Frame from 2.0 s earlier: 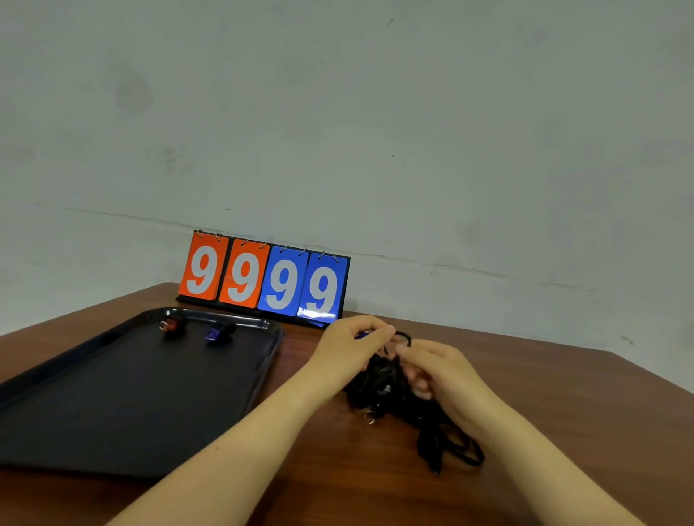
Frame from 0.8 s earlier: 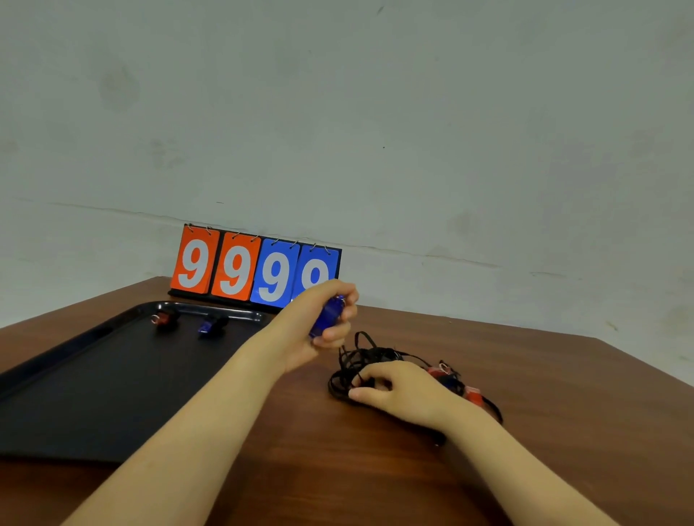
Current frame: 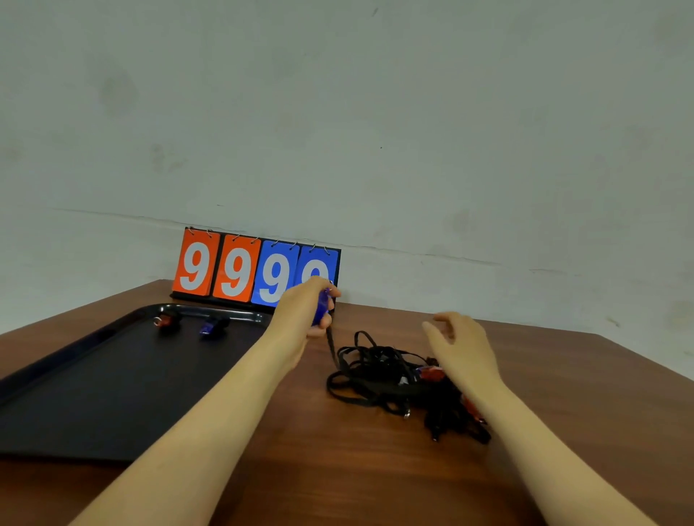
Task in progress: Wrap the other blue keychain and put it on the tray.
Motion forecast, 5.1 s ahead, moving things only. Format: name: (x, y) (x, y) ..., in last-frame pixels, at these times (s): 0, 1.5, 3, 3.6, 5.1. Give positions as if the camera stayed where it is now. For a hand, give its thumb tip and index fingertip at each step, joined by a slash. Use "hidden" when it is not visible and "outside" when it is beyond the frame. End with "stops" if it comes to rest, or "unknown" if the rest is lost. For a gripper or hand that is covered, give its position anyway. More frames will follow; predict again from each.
blue whistle keychain with black lanyard: (321, 308) (352, 321) (362, 334) (391, 318) (369, 328)
left hand: (330, 288)/(339, 295) (348, 312)/(349, 301) (368, 329)/(374, 320) (381, 317)/(389, 305) (362, 323)/(369, 314)
right hand: (426, 321)/(431, 314) (365, 353)/(360, 360) (384, 334)/(369, 353) (394, 323)/(386, 346) (375, 347)/(364, 359)

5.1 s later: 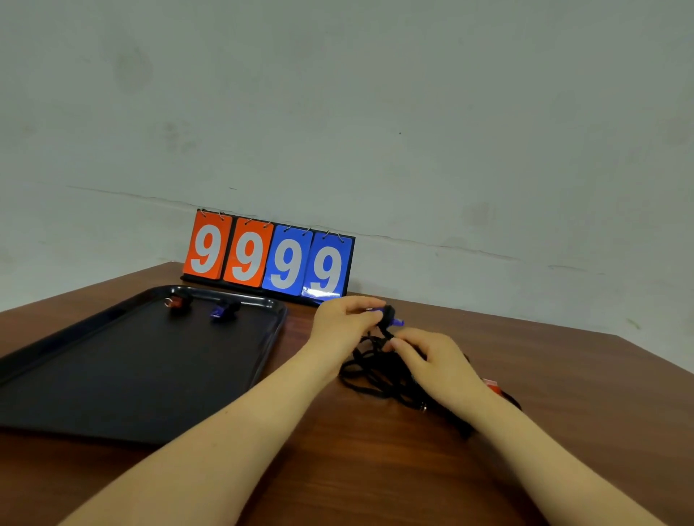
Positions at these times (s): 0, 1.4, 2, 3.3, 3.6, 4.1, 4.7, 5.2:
blue whistle keychain with black lanyard: (386, 317) (383, 317) (398, 328) (392, 320) (383, 315) (382, 315) (388, 324) (385, 314)
left hand: (378, 312)/(387, 302) (375, 307)/(382, 299) (391, 315)/(397, 315) (402, 302)/(406, 316) (388, 298)/(397, 315) (389, 299)/(396, 316) (391, 301)/(394, 318) (384, 297)/(392, 312)
right hand: (391, 337)/(380, 349) (396, 335)/(386, 339) (417, 317)/(406, 322) (429, 313)/(423, 310) (410, 319)/(417, 329) (422, 309)/(430, 320) (404, 327)/(402, 328) (406, 331)/(399, 326)

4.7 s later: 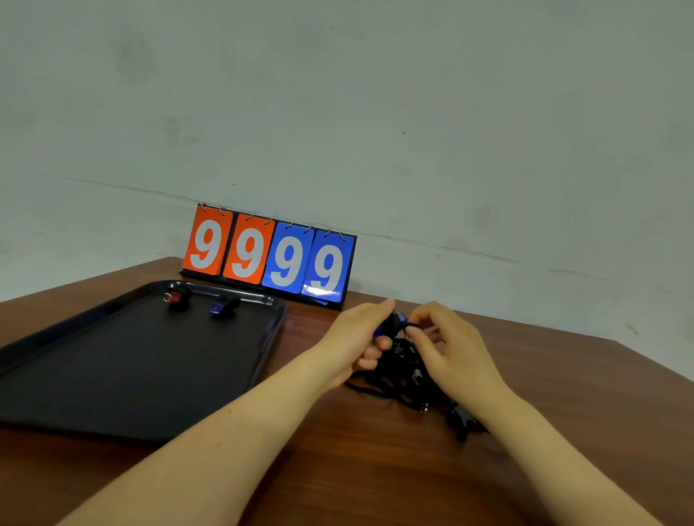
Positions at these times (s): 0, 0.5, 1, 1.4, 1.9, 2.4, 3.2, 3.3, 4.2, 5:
blue whistle keychain with black lanyard: (390, 324) (388, 314) (388, 314) (392, 323) (401, 334) (398, 321) (392, 311) (393, 313) (404, 321) (391, 322)
left hand: (394, 301)/(396, 318) (387, 297)/(395, 312) (390, 295)/(398, 312) (391, 298)/(396, 316) (394, 319)/(391, 336) (400, 307)/(394, 321) (397, 295)/(406, 315) (400, 299)/(407, 320) (406, 311)/(413, 323) (399, 307)/(403, 319)
right hand: (407, 327)/(405, 329) (408, 331)/(401, 327) (405, 317)/(402, 315) (409, 323)/(404, 323) (413, 319)/(412, 324) (410, 318)/(400, 320) (414, 308)/(405, 313) (419, 309)/(419, 314) (413, 327)/(413, 335) (433, 301)/(446, 319)

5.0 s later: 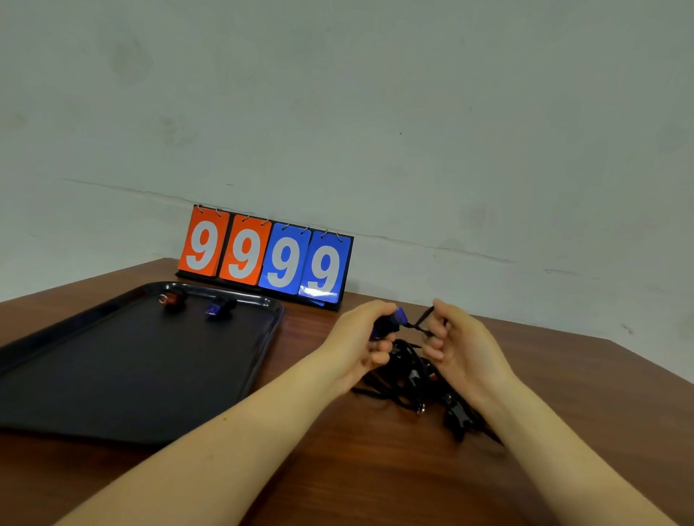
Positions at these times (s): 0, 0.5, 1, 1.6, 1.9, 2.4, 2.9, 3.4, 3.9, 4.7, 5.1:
blue whistle keychain with black lanyard: (388, 323) (351, 306) (374, 318) (406, 336) (394, 318) (390, 325) (396, 329) (398, 330) (394, 323) stops
left hand: (396, 308)/(400, 320) (358, 290)/(365, 304) (376, 303)/(378, 311) (408, 309)/(413, 335) (408, 299)/(409, 324) (402, 311)/(402, 323) (396, 319)/(391, 326) (386, 321)/(382, 327) (405, 303)/(403, 322) (401, 302)/(402, 331) (404, 305)/(407, 334)
right hand: (430, 302)/(443, 320) (399, 322)/(389, 334) (397, 325)/(394, 326) (417, 315)/(406, 321) (413, 312)/(407, 314) (413, 322)/(407, 318) (409, 322)/(400, 317) (408, 317)/(403, 327) (409, 315)/(394, 319) (411, 314)/(398, 316) (409, 317)/(402, 318)

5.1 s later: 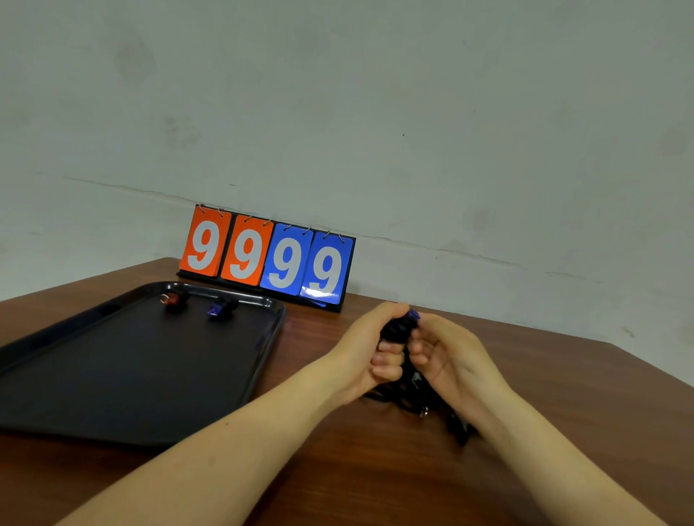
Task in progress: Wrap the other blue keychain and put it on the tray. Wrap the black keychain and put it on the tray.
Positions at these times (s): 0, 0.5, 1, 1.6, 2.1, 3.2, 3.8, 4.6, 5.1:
blue whistle keychain with black lanyard: (399, 326) (395, 327) (388, 320) (404, 319) (307, 310) (258, 313) stops
left hand: (407, 307)/(411, 337) (397, 307)/(409, 340) (380, 304)/(413, 317) (383, 301)/(400, 315) (173, 277)/(179, 288) (57, 297)/(79, 301) (373, 351)/(387, 352) (370, 342)/(358, 358) (439, 367)/(433, 370)
right hand: (412, 319)/(405, 321) (411, 324)/(399, 323) (389, 330)/(390, 294) (405, 323)/(410, 309) (307, 302)/(317, 296) (259, 324)/(262, 306) (468, 325)/(453, 325) (471, 301)/(464, 316) (472, 315)/(466, 326)

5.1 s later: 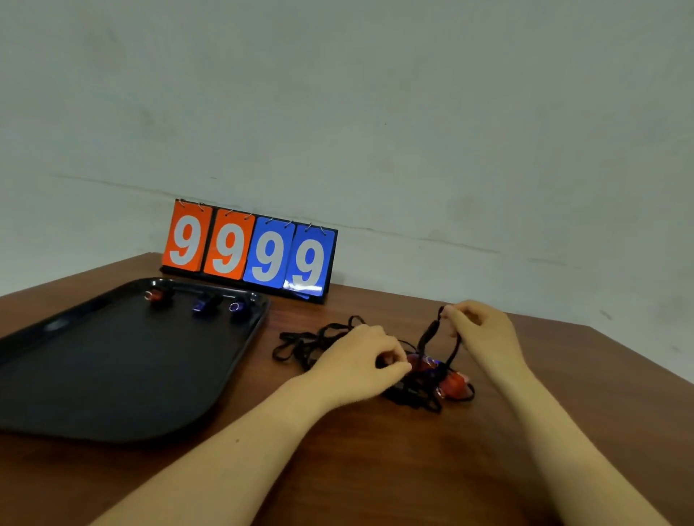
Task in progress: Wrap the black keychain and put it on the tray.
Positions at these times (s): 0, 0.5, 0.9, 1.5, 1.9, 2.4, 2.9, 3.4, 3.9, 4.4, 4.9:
black whistle keychain with black lanyard: (403, 396) (413, 309) (381, 268) (345, 259) (359, 256) (338, 265) (316, 274) (364, 274) (317, 288) (345, 311) (362, 316)
left hand: (411, 358)/(406, 361) (390, 302)/(389, 308) (363, 279)/(370, 281) (337, 271)/(344, 278) (348, 267)/(359, 270) (327, 274)/(336, 279) (303, 284)/(311, 286) (353, 284)/(364, 287) (336, 289)/(343, 287) (369, 310)/(359, 306) (375, 307)/(374, 308)
right hand: (446, 307)/(440, 317) (441, 303)/(432, 294) (356, 352)/(346, 360) (423, 324)/(427, 308) (340, 349)/(328, 361) (441, 279)/(443, 302) (496, 268)/(483, 276) (366, 333)/(361, 312) (393, 315)/(406, 336) (436, 303)/(424, 309) (443, 302)/(432, 304)

